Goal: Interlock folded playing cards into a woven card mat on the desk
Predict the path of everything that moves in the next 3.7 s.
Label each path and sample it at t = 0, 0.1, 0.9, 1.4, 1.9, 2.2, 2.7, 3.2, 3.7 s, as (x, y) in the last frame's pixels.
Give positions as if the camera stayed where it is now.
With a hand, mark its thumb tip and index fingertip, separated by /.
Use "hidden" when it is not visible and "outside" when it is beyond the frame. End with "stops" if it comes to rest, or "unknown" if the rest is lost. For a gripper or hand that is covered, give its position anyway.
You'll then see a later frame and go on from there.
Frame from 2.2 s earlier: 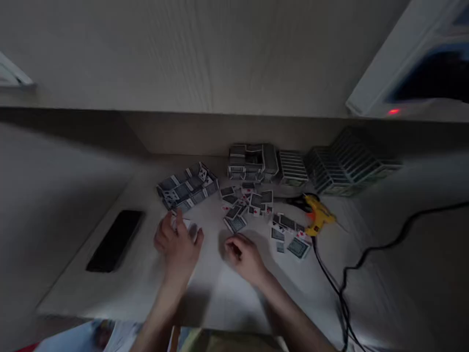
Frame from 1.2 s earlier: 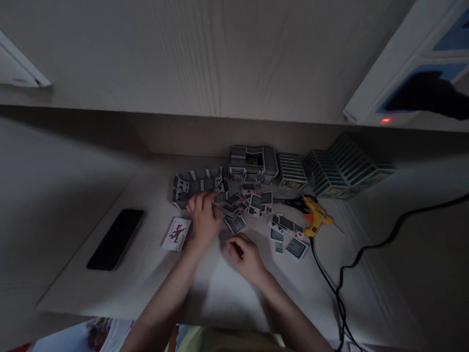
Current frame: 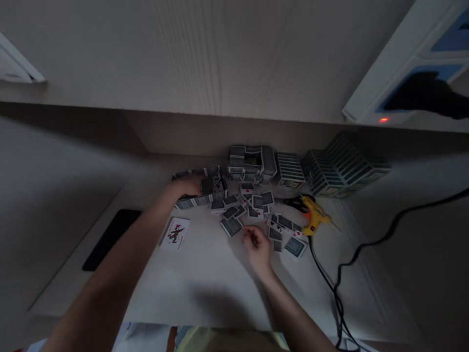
open tray made of playing cards: (199, 191) (199, 191) (199, 191) (199, 191) (200, 187) (203, 176) (244, 259) (244, 246) (244, 250)
flat woven playing-card panel: (203, 185) (203, 183) (203, 179) (241, 153) (252, 157) stops
left hand: (201, 194)/(208, 184) (202, 194)/(207, 184) (202, 184)/(205, 176) (240, 158)/(243, 154) (226, 190)/(219, 173) (216, 189)/(216, 189) (254, 295)/(257, 304) (261, 280)/(263, 277) (212, 237)/(222, 222)
right hand: (246, 233)/(243, 230) (245, 234)/(242, 231) (244, 235)/(240, 231) (243, 234)/(239, 231) (242, 235)/(238, 232) (244, 234)/(241, 232) (273, 237)/(269, 228) (271, 230)/(270, 219) (275, 203)/(274, 199)

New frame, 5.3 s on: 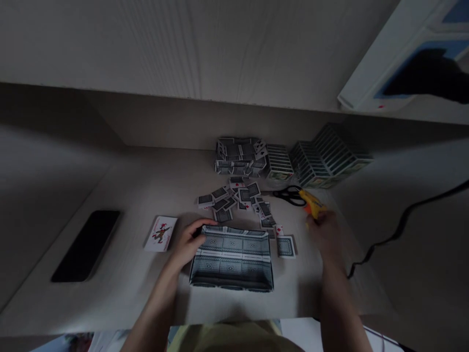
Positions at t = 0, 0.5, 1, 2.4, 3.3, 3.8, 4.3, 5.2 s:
yellow hot glue gun: (314, 205) (318, 206) (322, 207) (308, 206) (329, 203) (318, 200) (308, 198) (308, 199)
left hand: (204, 238)/(216, 225) (204, 237)/(216, 224) (206, 236)/(216, 225) (207, 233)/(215, 224) (207, 233)/(216, 224) (208, 232)/(216, 224) (208, 232)/(216, 224) (207, 224)/(214, 225)

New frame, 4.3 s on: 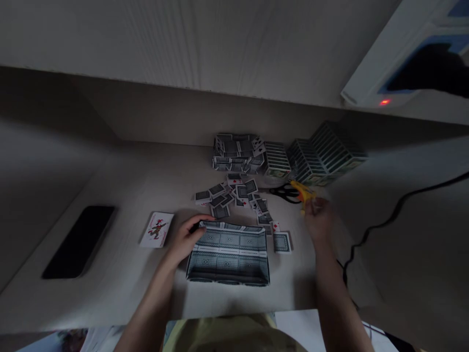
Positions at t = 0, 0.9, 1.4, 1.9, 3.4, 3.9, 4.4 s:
open tray made of playing cards: (229, 253) (233, 262) stops
folded blue-backed playing card: hidden hidden hidden hidden (224, 214) (205, 197) (191, 196)
folded blue-backed playing card: hidden hidden hidden (246, 207) (250, 207) (244, 210) (245, 221)
left hand: (205, 228)/(213, 220) (204, 220)/(211, 221) (220, 204)/(219, 194) (203, 193)/(205, 192) (220, 222)/(214, 216) (196, 193)/(196, 191) (195, 193)/(196, 190)
right hand: (307, 203)/(310, 201) (272, 219)/(272, 218) (252, 208)/(253, 197) (264, 199)/(260, 200) (256, 204)/(255, 209) (253, 208)/(256, 206) (252, 196)/(255, 189)

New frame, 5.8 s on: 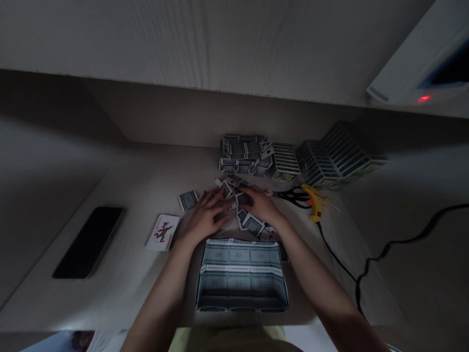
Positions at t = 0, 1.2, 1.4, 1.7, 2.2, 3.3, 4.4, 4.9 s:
folded blue-backed playing card: hidden (217, 194) (217, 199) (218, 200) (218, 200) (212, 193) (205, 191) (204, 197)
left hand: (226, 216)/(232, 203) (215, 202)/(219, 195) (210, 200)/(212, 194) (199, 199)/(204, 192) (220, 210)/(218, 198) (210, 199)/(210, 196) (207, 202)/(207, 201) (194, 193)/(192, 189)
right hand: (243, 205)/(239, 191) (248, 179)/(248, 176) (242, 185)/(241, 179) (251, 180)/(248, 179) (255, 177)/(253, 183) (258, 177)/(261, 176) (242, 204)/(243, 202) (253, 222)/(252, 213)

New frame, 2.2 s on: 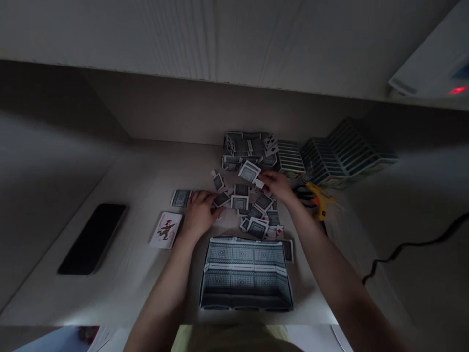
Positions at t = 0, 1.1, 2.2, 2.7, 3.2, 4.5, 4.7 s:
folded blue-backed playing card: (257, 227) (257, 227) (257, 227) (257, 227) (266, 206) hidden hidden
folded blue-backed playing card: (221, 198) (215, 191) (208, 189) (207, 195) hidden hidden hidden
left hand: (223, 209)/(221, 196) (213, 197)/(213, 194) (210, 200)/(210, 199) (197, 191)/(194, 186) (219, 202)/(221, 198) (210, 195)/(212, 195) (219, 200)/(219, 199)
right hand: (259, 175)/(257, 181) (262, 175)/(265, 174) (246, 202)/(247, 200) (256, 221)/(256, 211) (270, 205)/(270, 204) (259, 197)/(256, 193) (259, 225)/(254, 210)

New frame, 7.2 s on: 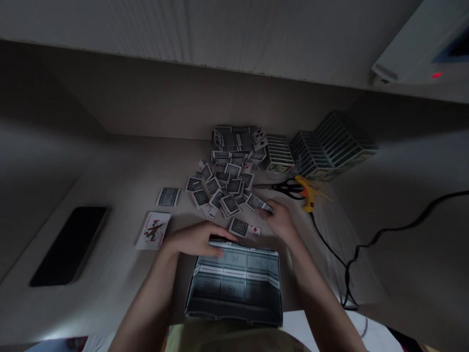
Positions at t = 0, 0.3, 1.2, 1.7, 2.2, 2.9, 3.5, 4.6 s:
open tray made of playing cards: (235, 282) (234, 255) (235, 248) (235, 248) (236, 249) (237, 249) (238, 248) (243, 251)
folded blue-backed playing card: (256, 202) (263, 193) (234, 206) (234, 207) (235, 212) (230, 213) (231, 213) (238, 216)
left hand: (226, 253)/(241, 241) (222, 227)/(229, 221) (223, 219)/(225, 214) (223, 220)/(225, 214) (223, 220)/(224, 214) (222, 217)/(225, 214) (223, 217)/(225, 214) (231, 214)/(232, 215)
right hand: (257, 209)/(260, 211) (269, 200)/(267, 205) (246, 208)/(239, 207) (246, 209)/(239, 207) (252, 214)/(246, 214) (242, 215)/(237, 214) (242, 216)/(237, 216) (246, 215)/(245, 214)

